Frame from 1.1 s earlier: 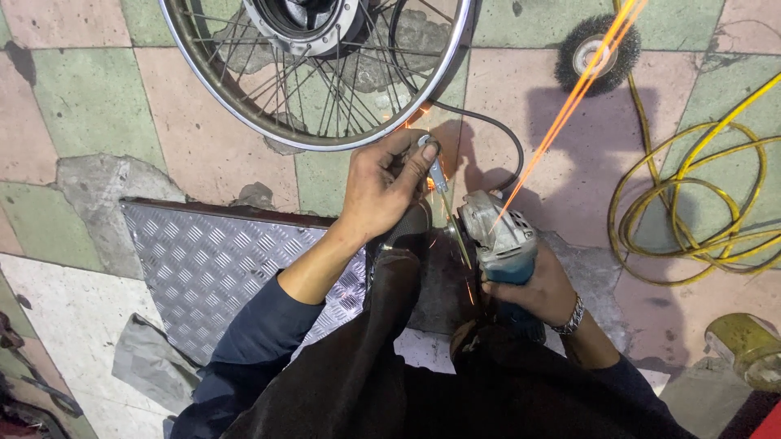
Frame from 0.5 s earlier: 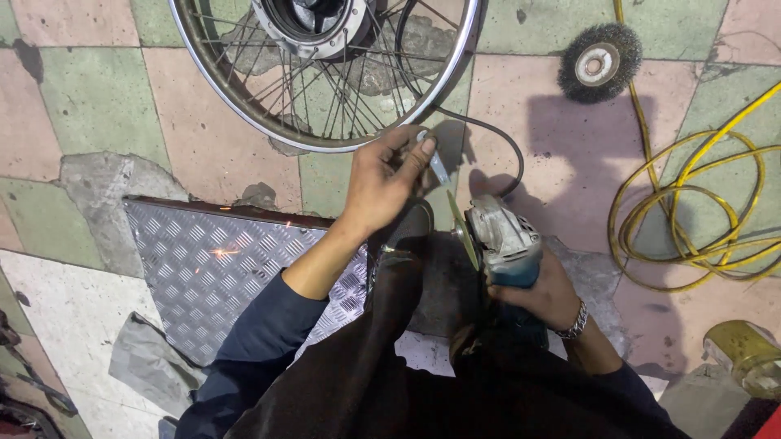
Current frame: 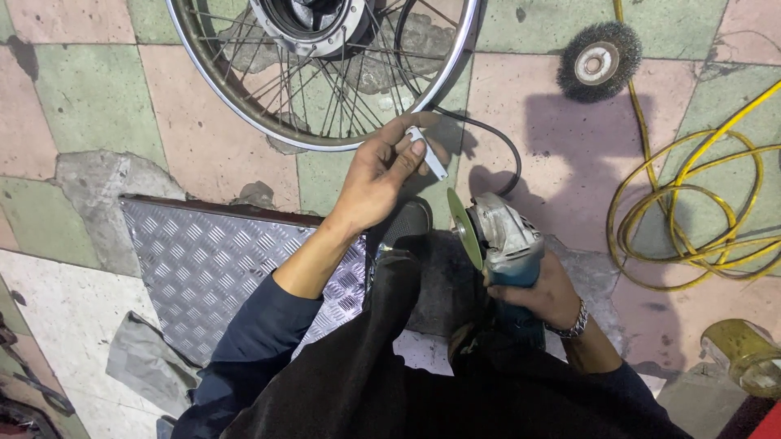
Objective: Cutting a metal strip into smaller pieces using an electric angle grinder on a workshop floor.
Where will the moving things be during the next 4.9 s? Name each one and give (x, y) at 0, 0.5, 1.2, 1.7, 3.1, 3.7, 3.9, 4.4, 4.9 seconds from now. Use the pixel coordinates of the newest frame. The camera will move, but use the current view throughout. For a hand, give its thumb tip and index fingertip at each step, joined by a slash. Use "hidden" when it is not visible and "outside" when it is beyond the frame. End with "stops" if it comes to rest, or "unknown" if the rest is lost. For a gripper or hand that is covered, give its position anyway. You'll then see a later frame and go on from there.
small flat metal strip: (428, 154) (433, 165) (434, 171) (432, 169) hidden hidden hidden hidden hidden
left hand: (427, 140)/(436, 116) (438, 153)/(448, 129) (438, 155)/(452, 139) (433, 151)/(447, 138) (365, 129)/(368, 118) (363, 142)/(366, 127) (364, 138)/(370, 121) (371, 137)/(377, 115) (362, 137)/(368, 121)
right hand: (485, 295)/(491, 254) (485, 300)/(493, 255) (485, 296)/(495, 253) (481, 298)/(490, 266) (495, 287)/(506, 245) (491, 290)/(501, 249) stops

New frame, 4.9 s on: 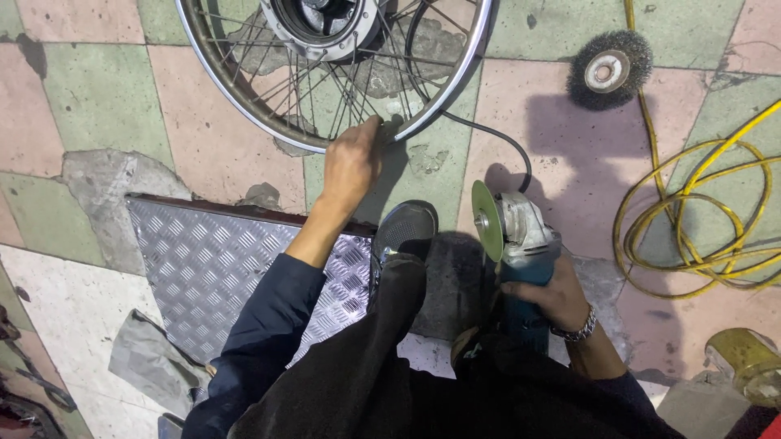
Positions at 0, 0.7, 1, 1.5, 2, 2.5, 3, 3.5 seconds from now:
blue angle grinder with green disc: (525, 256) (564, 251) (561, 251) (585, 198) (574, 206) (564, 222) (585, 230) (585, 230)
spoked motorcycle wheel rim: (331, 32) (331, 32) (331, 32) (331, 32) (331, 32) (331, 32) outside outside
left hand: (371, 140)/(378, 124) (501, 187)/(501, 189) (528, 199)/(516, 190) (557, 289)/(554, 252) (542, 287)/(545, 248) (409, 187)/(424, 173) (317, 146)/(335, 167) outside/(89, 278)
right hand: (496, 289)/(505, 251) (566, 276)/(564, 251) (562, 261)/(553, 225) (595, 198)/(580, 178) (537, 237)/(538, 249) (511, 270)/(516, 265) (428, 80)/(454, 83) (286, 142)/(309, 175)

